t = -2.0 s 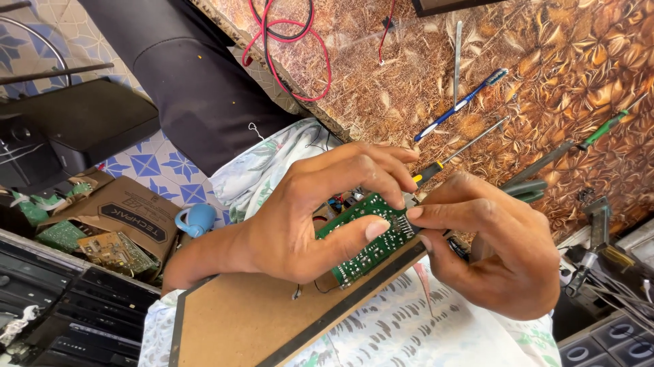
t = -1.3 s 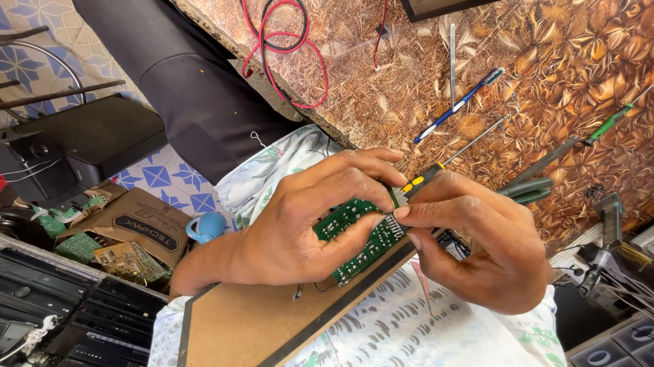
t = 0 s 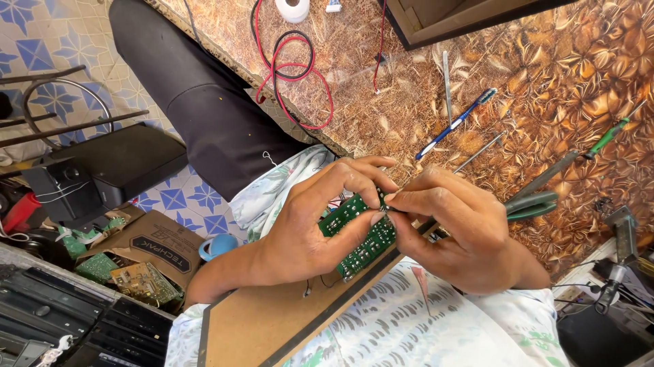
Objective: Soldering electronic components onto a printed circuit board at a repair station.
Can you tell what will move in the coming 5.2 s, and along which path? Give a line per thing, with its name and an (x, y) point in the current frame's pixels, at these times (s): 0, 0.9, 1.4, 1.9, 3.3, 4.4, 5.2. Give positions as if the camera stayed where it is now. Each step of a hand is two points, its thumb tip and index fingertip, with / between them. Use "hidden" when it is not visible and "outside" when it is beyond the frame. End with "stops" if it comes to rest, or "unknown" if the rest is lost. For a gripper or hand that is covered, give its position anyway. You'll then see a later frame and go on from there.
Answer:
left hand: (375, 209)/(373, 206) (368, 205)/(378, 201) (369, 204)/(380, 200) (361, 202)/(368, 204) (368, 208)/(380, 203) (376, 202)/(382, 193) (375, 204)/(378, 202)
right hand: (389, 210)/(398, 206) (388, 212)/(396, 207) (391, 208)/(399, 207) (391, 204)/(392, 208) (385, 208)/(384, 205) (390, 204)/(395, 196) (392, 208)/(396, 199)

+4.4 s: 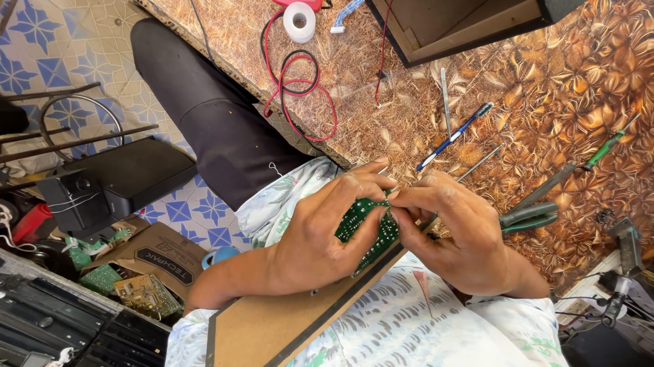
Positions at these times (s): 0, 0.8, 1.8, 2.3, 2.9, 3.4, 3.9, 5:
right hand: (392, 209)/(396, 201) (394, 213)/(397, 204) (402, 218)/(389, 207) (399, 221)/(388, 207) (395, 208)/(394, 203) (397, 206)/(397, 204) (392, 211)/(395, 207) (395, 218)/(397, 209)

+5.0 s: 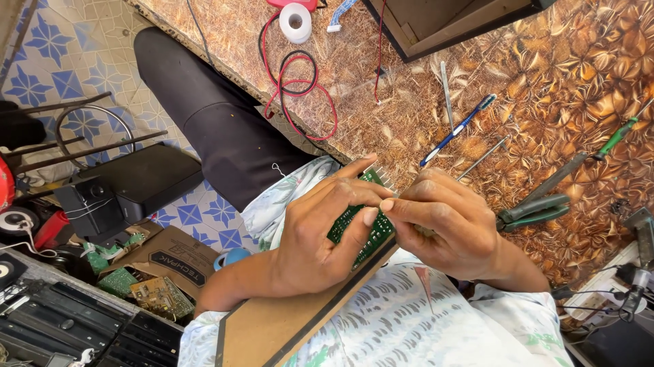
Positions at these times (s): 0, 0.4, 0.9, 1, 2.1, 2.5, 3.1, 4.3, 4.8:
left hand: (368, 209)/(382, 202) (370, 205)/(384, 201) (369, 203)/(389, 199) (370, 204)/(390, 200) (370, 205)/(387, 203) (368, 206)/(386, 205) (371, 207)/(390, 202) (331, 193)/(353, 181) (334, 194)/(357, 181)

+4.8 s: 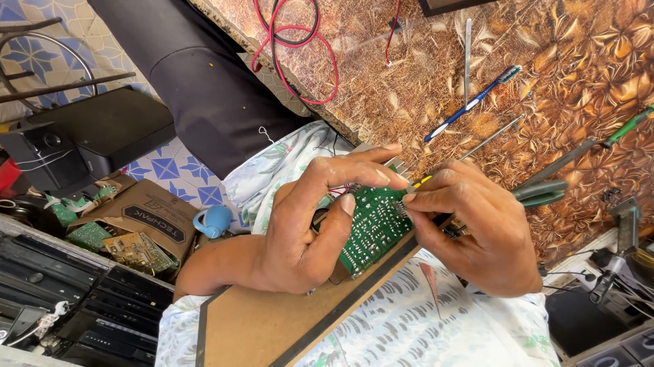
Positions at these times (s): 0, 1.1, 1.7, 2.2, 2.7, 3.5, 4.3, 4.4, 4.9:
left hand: (347, 196)/(378, 181) (347, 195)/(387, 177) (345, 193)/(386, 177) (343, 195)/(379, 187) (348, 192)/(377, 193) (366, 197)/(391, 193) (362, 206)/(394, 195) stops
right hand: (406, 209)/(412, 205) (409, 212)/(411, 208) (398, 212)/(407, 215) (425, 228)/(410, 216) (424, 232)/(409, 222) (421, 226)/(411, 225) (422, 224)/(412, 225) (422, 224)/(414, 223) (416, 224)/(412, 227)

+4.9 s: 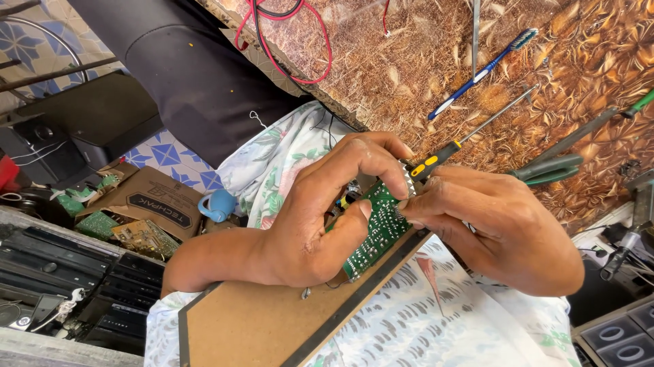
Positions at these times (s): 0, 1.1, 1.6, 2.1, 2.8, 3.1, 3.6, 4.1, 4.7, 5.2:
green circuit board: (371, 226) (379, 225) (375, 225) (373, 225) (367, 232) (365, 235) (367, 235) (368, 239) stops
small multi-pin IC chip: (399, 210) (407, 213) (405, 212) (405, 213) (402, 216) (402, 218) (420, 230) (411, 231) stops
left hand: (359, 204)/(396, 194) (369, 197)/(395, 190) (366, 197)/(394, 193) (363, 196)/(388, 193) (355, 195)/(380, 207) (356, 197)/(385, 209) (359, 201)/(387, 208) (392, 227)/(411, 222) (395, 228)/(407, 218) (398, 238)/(408, 225)
right hand: (419, 218)/(415, 220) (421, 216)/(424, 219) (409, 220)/(414, 215) (408, 214)/(411, 215) (409, 222)/(414, 221) (410, 223)/(412, 218) (427, 232)/(442, 224) (412, 234)/(435, 227) (404, 230)/(433, 227) (407, 235)/(424, 228)

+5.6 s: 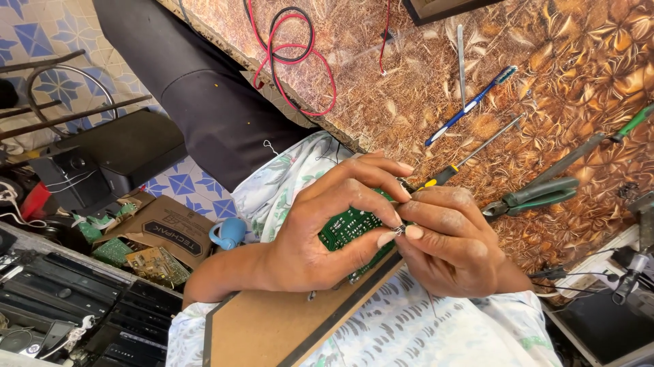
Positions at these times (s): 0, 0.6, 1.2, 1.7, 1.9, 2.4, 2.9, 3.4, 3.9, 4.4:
small multi-pin IC chip: (401, 229) (400, 228) (399, 230) (399, 229) (399, 229) (397, 228) (403, 222) (409, 208) (395, 214) (396, 212)
left hand: (390, 231)/(395, 220) (392, 231)/(393, 223) (389, 231)/(392, 225) (389, 232)/(393, 226) (389, 230)/(392, 227) (384, 229)/(389, 228) (382, 226)/(399, 221) (365, 216)/(391, 210) (356, 207)/(389, 198) (356, 202)/(390, 197)
right hand: (397, 234)/(416, 232) (395, 235)/(416, 231) (394, 235)/(416, 231) (394, 231)/(416, 231) (392, 230)/(412, 231) (391, 231)/(410, 231) (396, 226)/(413, 222) (415, 221)/(425, 204) (400, 217)/(400, 209) (401, 213)/(402, 204)

